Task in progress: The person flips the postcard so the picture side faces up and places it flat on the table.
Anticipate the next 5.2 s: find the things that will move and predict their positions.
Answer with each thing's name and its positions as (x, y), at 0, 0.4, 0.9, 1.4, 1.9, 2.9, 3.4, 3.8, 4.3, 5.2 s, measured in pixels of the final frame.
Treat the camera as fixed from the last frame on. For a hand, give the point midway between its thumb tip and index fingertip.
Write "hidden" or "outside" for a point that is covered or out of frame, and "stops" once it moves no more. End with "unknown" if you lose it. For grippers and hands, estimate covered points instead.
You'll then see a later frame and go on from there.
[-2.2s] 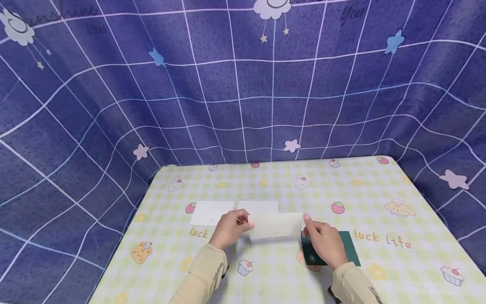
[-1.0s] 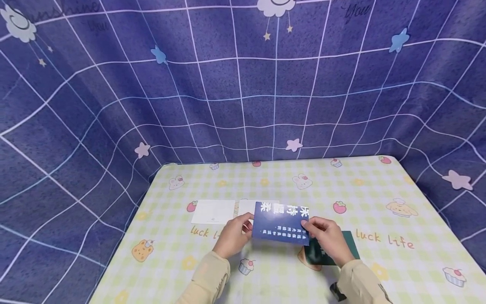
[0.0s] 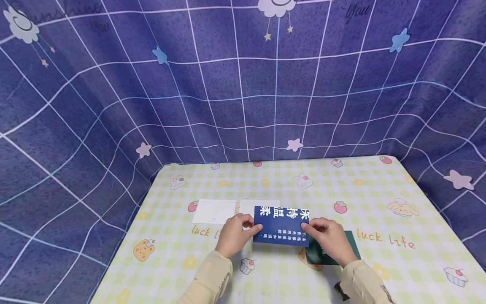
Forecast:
blue postcard with white back: (282, 225) (278, 232) (274, 240) (274, 245) stops
left hand: (253, 229) (250, 236) (246, 244) (246, 248) (246, 246) (246, 245) (243, 242) (241, 228) (240, 218) (237, 212)
right hand: (298, 228) (295, 234) (291, 243) (291, 248) (291, 248) (290, 247) (289, 242) (286, 231) (281, 221) (275, 213)

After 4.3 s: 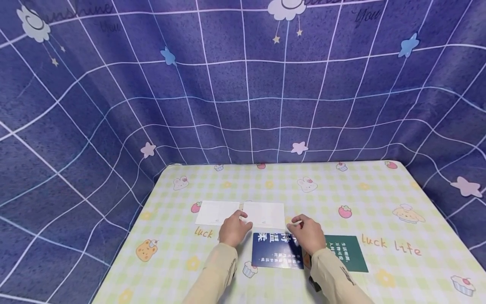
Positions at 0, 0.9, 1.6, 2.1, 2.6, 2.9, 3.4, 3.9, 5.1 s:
red postcard with white back: (263, 215) (264, 214) (264, 215) (264, 215) (265, 214) (265, 213) (265, 213) (265, 213) (272, 208)
left hand: (244, 220) (241, 214) (245, 212) (246, 212) (245, 211) (245, 210) (243, 211) (240, 216) (247, 206)
right hand: (285, 224) (279, 215) (275, 211) (277, 211) (277, 210) (276, 216) (279, 218) (279, 218) (287, 214)

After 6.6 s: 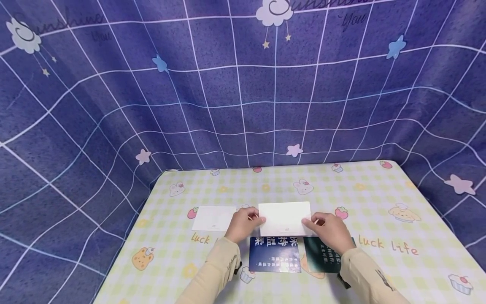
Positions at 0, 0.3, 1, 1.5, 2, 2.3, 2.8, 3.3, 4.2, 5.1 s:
red postcard with white back: (285, 219) (286, 216) (288, 221) (289, 221) (289, 221) (291, 220) (295, 220) (301, 220) (315, 215) (324, 215)
left hand: (258, 220) (258, 218) (259, 219) (258, 220) (262, 219) (263, 219) (266, 221) (273, 221) (287, 217) (295, 218)
right hand: (301, 224) (311, 217) (304, 224) (305, 224) (305, 222) (306, 220) (310, 221) (318, 220) (332, 215) (341, 215)

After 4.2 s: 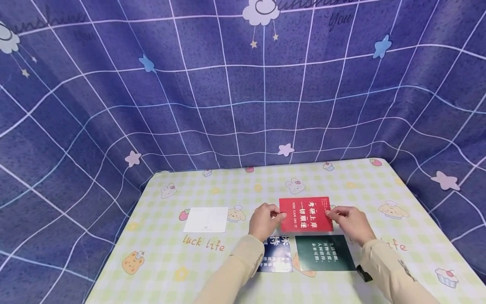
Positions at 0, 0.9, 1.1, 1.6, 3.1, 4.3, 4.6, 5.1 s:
left hand: (278, 216) (286, 217) (287, 218) (287, 219) (284, 221) (269, 207) (261, 205) (245, 206)
right hand: (323, 214) (332, 213) (331, 213) (331, 216) (328, 221) (314, 206) (306, 205) (291, 205)

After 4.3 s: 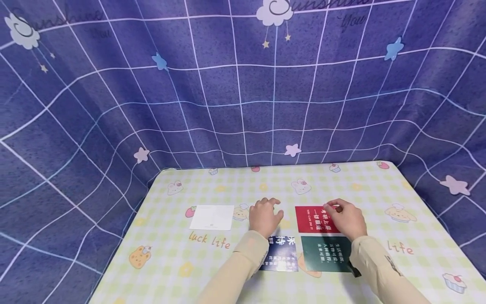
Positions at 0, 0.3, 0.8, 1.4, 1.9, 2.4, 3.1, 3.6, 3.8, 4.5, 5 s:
left hand: (276, 206) (268, 204) (253, 205) (230, 207) (209, 214) (196, 218) (193, 217) (194, 220) (193, 218) stops
right hand: (321, 206) (313, 205) (298, 205) (271, 208) (250, 214) (237, 220) (226, 221) stops

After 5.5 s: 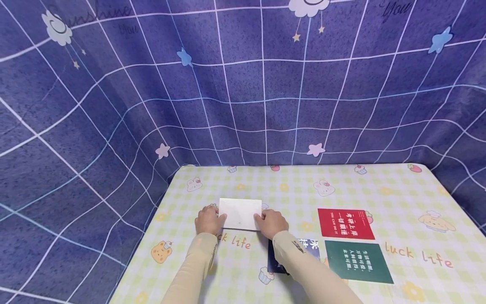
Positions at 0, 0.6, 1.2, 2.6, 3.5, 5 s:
white postcard: (240, 214) (244, 212) (253, 208) (280, 208) (293, 211) (301, 210)
left hand: (217, 215) (221, 212) (229, 209) (254, 208) (266, 212) (274, 210)
right hand: (254, 220) (259, 218) (267, 214) (296, 216) (309, 220) (319, 213)

